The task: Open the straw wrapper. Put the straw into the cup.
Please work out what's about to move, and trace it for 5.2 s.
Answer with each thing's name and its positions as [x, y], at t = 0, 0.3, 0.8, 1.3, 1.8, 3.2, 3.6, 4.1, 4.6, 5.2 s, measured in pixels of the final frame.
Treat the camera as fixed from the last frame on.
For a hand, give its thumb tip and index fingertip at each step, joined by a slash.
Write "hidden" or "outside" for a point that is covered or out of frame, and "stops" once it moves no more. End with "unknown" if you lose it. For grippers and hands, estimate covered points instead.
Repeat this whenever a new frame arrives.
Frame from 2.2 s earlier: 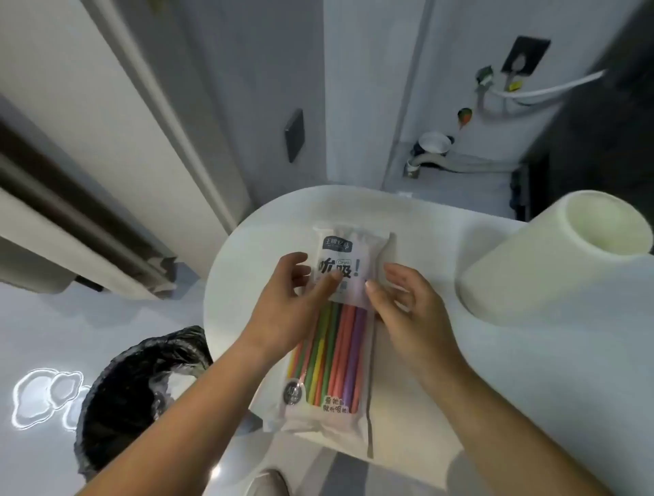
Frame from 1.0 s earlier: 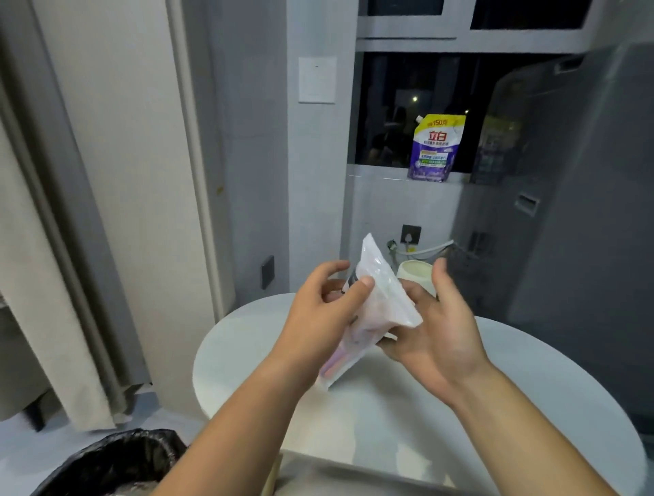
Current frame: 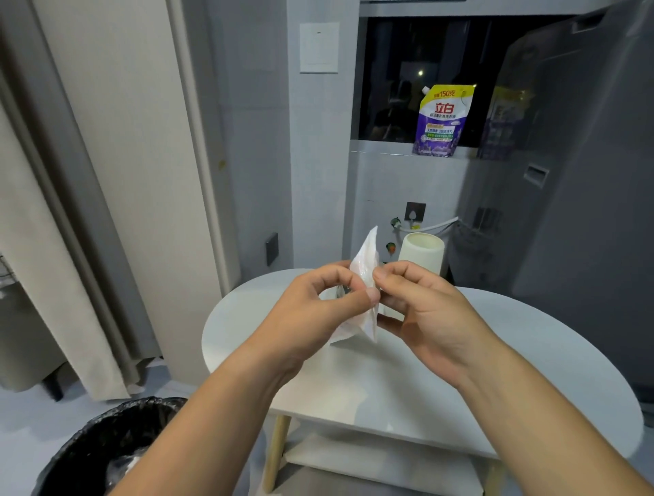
plastic packet of colorful straws: [358, 297] [359, 295] [355, 296] [357, 298] [362, 272] [333, 218] [303, 265] [297, 274] [295, 277] [294, 281]
bunch of green and yellow straws: hidden hidden hidden hidden hidden hidden [346, 260] [357, 265] [395, 263] [409, 261]
left hand: [378, 291]/[367, 300] [370, 289]/[363, 307] [359, 294]/[361, 308] [349, 290]/[350, 304] [334, 269]/[335, 311] [397, 255]/[365, 236] [372, 264]/[363, 258] [358, 267]/[355, 261] [353, 263]/[349, 257] [350, 267]/[345, 261]
right hand: [374, 274]/[373, 282] [373, 280]/[361, 289] [360, 286]/[350, 300] [372, 285]/[375, 290] [399, 267]/[399, 275] [412, 290]/[389, 282] [431, 271]/[405, 277] [438, 258]/[433, 275] [447, 248]/[457, 268] [442, 238]/[426, 250]

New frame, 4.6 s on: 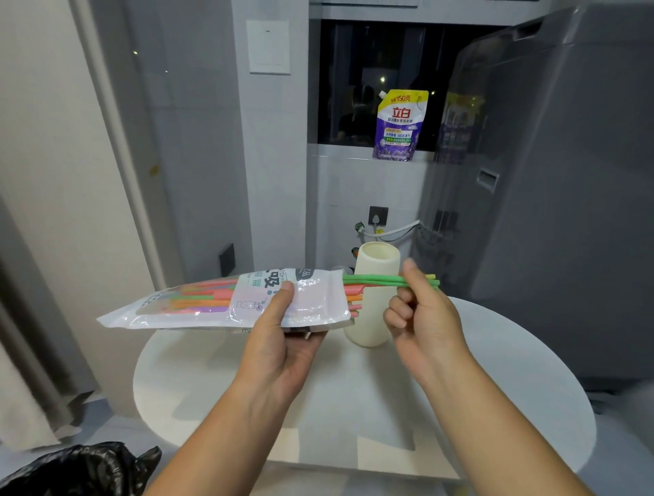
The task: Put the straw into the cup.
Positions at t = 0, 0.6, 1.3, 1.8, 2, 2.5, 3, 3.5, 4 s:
plastic packet of colorful straws: [233, 301] [233, 305] [233, 310] [244, 308] [249, 308] [250, 307] [253, 306] [251, 306] [245, 302]
bunch of green and yellow straws: [345, 279] [361, 274] [445, 212] [468, 186] [463, 194] [420, 208] [445, 200] [404, 218] [371, 242]
left hand: [299, 282]/[296, 274] [296, 286]/[293, 279] [288, 283]/[286, 280] [301, 285]/[297, 280] [307, 288]/[302, 281] [310, 288]/[302, 282] [311, 289]/[304, 282] [309, 289]/[304, 282] [305, 283]/[300, 276]
right hand: [399, 262]/[409, 283] [394, 250]/[377, 263] [477, 172]/[459, 199] [497, 152]/[482, 179] [487, 160]/[475, 186] [432, 173]/[430, 198] [462, 167]/[462, 189] [402, 196]/[405, 215] [415, 206]/[415, 227]

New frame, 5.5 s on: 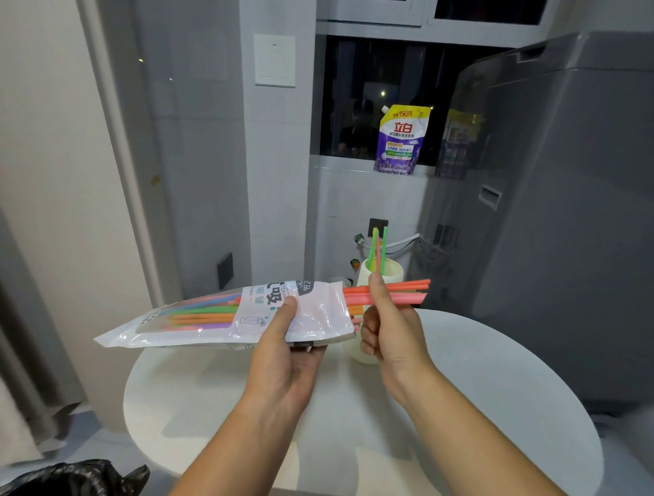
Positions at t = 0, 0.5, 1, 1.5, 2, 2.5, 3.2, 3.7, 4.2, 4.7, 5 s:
plastic packet of colorful straws: [233, 315] [234, 324] [227, 327] [241, 326] [243, 326] [243, 325] [236, 322] [234, 311] [230, 316] [232, 316] [225, 320]
bunch of red-orange and pink straws: [337, 295] [356, 293] [414, 247] [457, 210] [450, 214] [409, 224] [379, 270] stops
bunch of orange, green and pink straws: hidden hidden hidden hidden hidden hidden hidden [275, 306] [301, 304] [326, 303] [338, 300]
left hand: [299, 297]/[295, 285] [298, 303]/[290, 294] [286, 297]/[283, 293] [300, 303]/[295, 296] [303, 304]/[294, 296] [303, 305]/[291, 298] [298, 300]/[287, 292] [303, 297]/[297, 284] [300, 299]/[290, 287] [300, 300]/[290, 288] [295, 300]/[285, 290]
right hand: [369, 276]/[367, 305] [390, 268]/[375, 282] [435, 216]/[420, 236] [475, 179]/[465, 202] [466, 179]/[463, 202] [419, 192]/[419, 212] [416, 207]/[423, 220] [359, 290]/[357, 308] [367, 281]/[361, 302] [361, 282]/[358, 299] [375, 282]/[373, 301]

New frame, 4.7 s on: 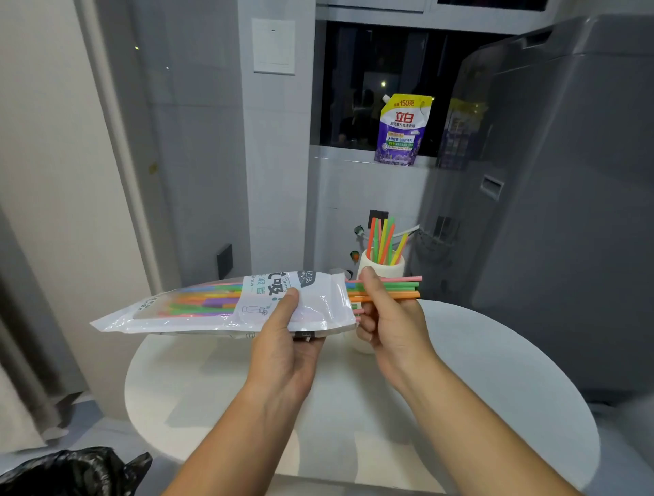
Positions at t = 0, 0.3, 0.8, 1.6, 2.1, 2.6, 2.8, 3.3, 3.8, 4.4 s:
plastic packet of colorful straws: [232, 305] [225, 308] [228, 314] [223, 315] [219, 312] [214, 312] [213, 313] [218, 313] [232, 317] [240, 318]
bunch of orange, green and pink straws: [327, 291] [339, 289] [342, 289] [351, 284] [386, 268] [407, 262] [419, 258] [471, 220] [463, 208] [409, 226]
bunch of purple, yellow, blue and pink straws: hidden hidden hidden hidden hidden hidden hidden [271, 296] [285, 301] [292, 304]
left hand: [301, 289]/[291, 277] [295, 289]/[286, 279] [298, 294]/[288, 286] [291, 294]/[280, 287] [286, 289]/[279, 284] [279, 288]/[273, 281] [279, 289]/[273, 282] [282, 292]/[277, 284] [299, 301]/[291, 293] [301, 304]/[293, 297]
right hand: [362, 270]/[359, 288] [376, 271]/[374, 290] [380, 269]/[375, 281] [396, 258]/[381, 268] [430, 240]/[414, 257] [456, 232]/[441, 248] [468, 231]/[456, 248] [511, 184]/[492, 215] [487, 166]/[478, 203] [408, 192]/[418, 211]

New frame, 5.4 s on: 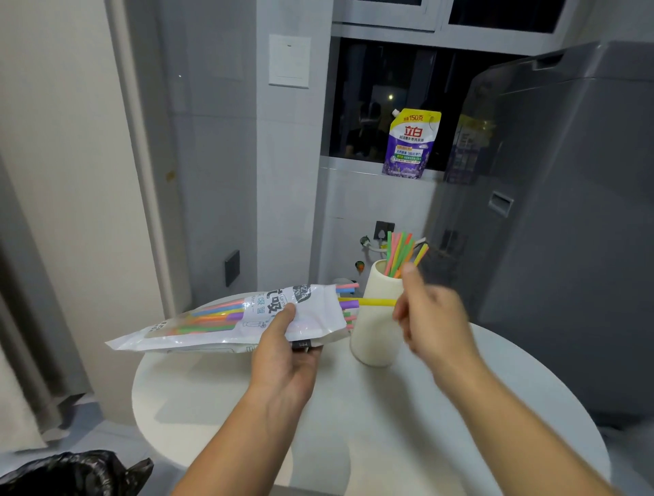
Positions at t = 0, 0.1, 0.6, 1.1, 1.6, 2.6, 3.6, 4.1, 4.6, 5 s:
plastic packet of colorful straws: [235, 321] [231, 319] [245, 313] [254, 314] [249, 314] [243, 323] [242, 323] [244, 322] stops
bunch of purple, yellow, blue and pink straws: [286, 304] [285, 302] [300, 301] [306, 306] [313, 307] [366, 299] [490, 228] [440, 228] [409, 252] [397, 272]
left hand: [299, 306]/[292, 298] [297, 302]/[291, 294] [312, 304]/[302, 290] [323, 310]/[312, 295] [317, 309]/[307, 295] [308, 310]/[300, 300] stops
right hand: [405, 264]/[400, 320] [385, 298]/[380, 347] [404, 291]/[381, 298] [392, 294]/[375, 302] [384, 302]/[376, 318] [409, 278]/[395, 288] [505, 198]/[495, 220] [442, 195]/[449, 215] [394, 222]/[414, 240] [411, 213]/[416, 207]

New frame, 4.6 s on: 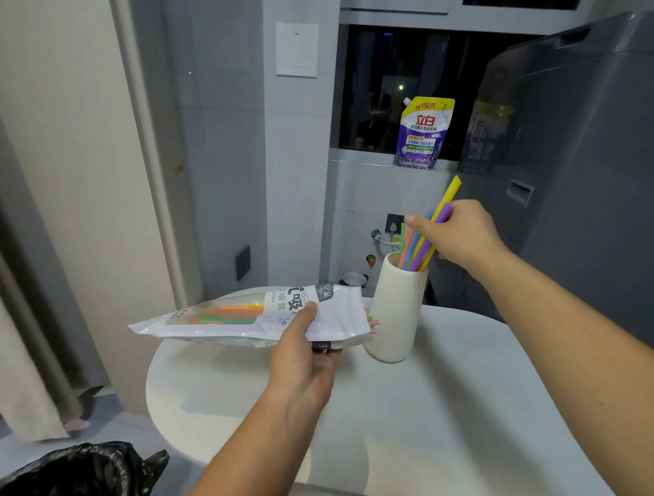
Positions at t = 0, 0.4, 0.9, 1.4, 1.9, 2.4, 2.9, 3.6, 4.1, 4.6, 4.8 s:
plastic packet of colorful straws: [257, 316] [257, 317] [257, 303] [249, 300] [250, 300] [246, 311] [246, 314] [243, 316] [242, 320] stops
bunch of purple, yellow, blue and pink straws: [423, 243] [412, 263] stops
bunch of green, red and pink straws: hidden hidden hidden hidden [308, 309] [339, 310] [356, 308] [381, 298] [399, 288] [450, 262] [473, 253]
left hand: [321, 304]/[313, 295] [322, 305]/[313, 296] [323, 295]/[316, 282] [318, 294]/[311, 281] [322, 295]/[311, 281] [314, 298]/[304, 286] [314, 299]/[305, 289] [308, 298]/[302, 287] [306, 299]/[299, 290] stops
right hand: [408, 213]/[428, 231] [425, 202]/[430, 196] [393, 286]/[378, 319] [373, 302]/[366, 322] [378, 304]/[372, 320] [402, 294]/[408, 311] [390, 293]/[380, 304] [422, 273]/[409, 289] [439, 261]/[426, 280] [487, 229]/[475, 247] [511, 215]/[501, 235]

